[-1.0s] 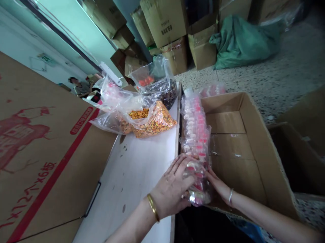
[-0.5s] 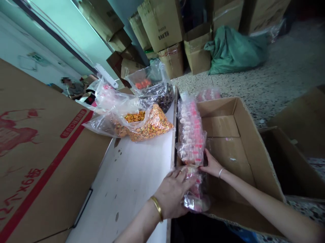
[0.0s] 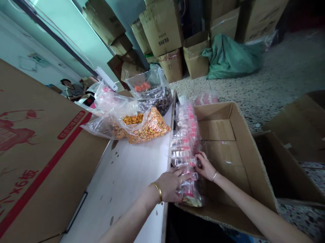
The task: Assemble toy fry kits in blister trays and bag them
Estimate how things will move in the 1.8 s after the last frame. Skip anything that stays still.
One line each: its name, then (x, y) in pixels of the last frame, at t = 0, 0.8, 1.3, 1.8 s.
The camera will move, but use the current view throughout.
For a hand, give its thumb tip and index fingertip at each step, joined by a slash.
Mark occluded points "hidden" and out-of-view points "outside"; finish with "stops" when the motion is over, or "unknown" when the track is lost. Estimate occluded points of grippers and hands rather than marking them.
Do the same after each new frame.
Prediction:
bagged bundle of toy fry kits: (189, 186) (188, 185) (189, 195) (186, 196)
left hand: (181, 204)/(193, 177) (183, 195)/(191, 175) (192, 209)/(195, 184) (195, 214)/(195, 192)
right hand: (197, 169)/(194, 160) (195, 201)/(191, 180) unknown

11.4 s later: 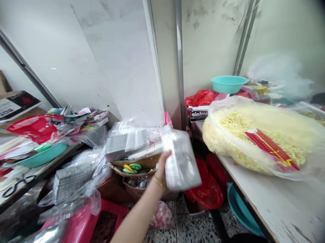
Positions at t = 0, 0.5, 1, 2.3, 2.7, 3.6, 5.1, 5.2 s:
stack of clear blister trays: (180, 161) (170, 142) (163, 129) hidden hidden hidden hidden hidden

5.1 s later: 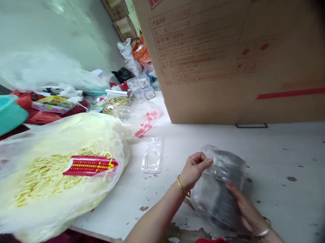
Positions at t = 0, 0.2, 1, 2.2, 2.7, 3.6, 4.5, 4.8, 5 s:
stack of clear blister trays: (223, 189) (220, 189) hidden hidden (258, 211) (314, 215) (309, 215) (289, 230) outside
clear blister tray: (206, 181) (199, 175) (176, 158) (172, 156) (174, 153) stops
clear blister tray: hidden hidden hidden hidden hidden (257, 175) (251, 178) (237, 159) (222, 154)
left hand: (214, 160)/(207, 165) (223, 167)/(214, 173) (172, 142)/(170, 141) (195, 143)/(192, 142) (259, 191)/(247, 192) (281, 158)/(265, 164) (258, 152)/(249, 156) (230, 138)/(225, 143) (236, 141)/(230, 147)
right hand: (226, 183)/(222, 180) (217, 183)/(214, 175) unknown

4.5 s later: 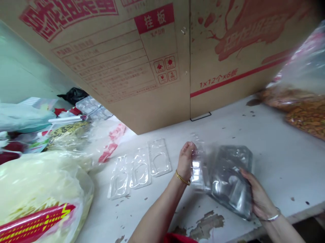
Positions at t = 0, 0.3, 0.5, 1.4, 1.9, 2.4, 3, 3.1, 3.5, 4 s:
stack of clear blister trays: (231, 179) (222, 197) (213, 216) (213, 216) (208, 218) (258, 210) (264, 213) (270, 216) (290, 202) (291, 172)
clear blister tray: (199, 165) (190, 153) (178, 153) (183, 156) (176, 153) (174, 150) stops
clear blister tray: hidden hidden hidden (196, 143) (196, 142) (198, 141) (193, 141) (193, 141) (193, 141) (194, 137)
clear blister tray: hidden hidden hidden hidden hidden hidden hidden hidden (249, 186) (227, 138)
left hand: (192, 145)/(190, 150) (174, 140)/(174, 144) (178, 141)/(176, 147) (169, 141)/(168, 143) (195, 173)/(190, 154) (203, 160)/(204, 152) (257, 191)/(244, 190) (263, 192)/(248, 192) (270, 164)/(255, 173) (211, 122)/(201, 121)

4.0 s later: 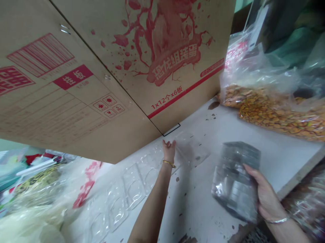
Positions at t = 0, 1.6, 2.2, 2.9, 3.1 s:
stack of clear blister trays: (237, 180) (238, 169) (246, 176) (234, 179) (245, 179)
clear blister tray: (167, 155) (180, 147) stops
clear blister tray: (193, 150) hidden (194, 140) (206, 132) (206, 132)
right hand: (243, 166)/(239, 165) (243, 158)/(241, 154) (249, 166)/(248, 160) (235, 166)/(228, 160) (258, 164)/(241, 163)

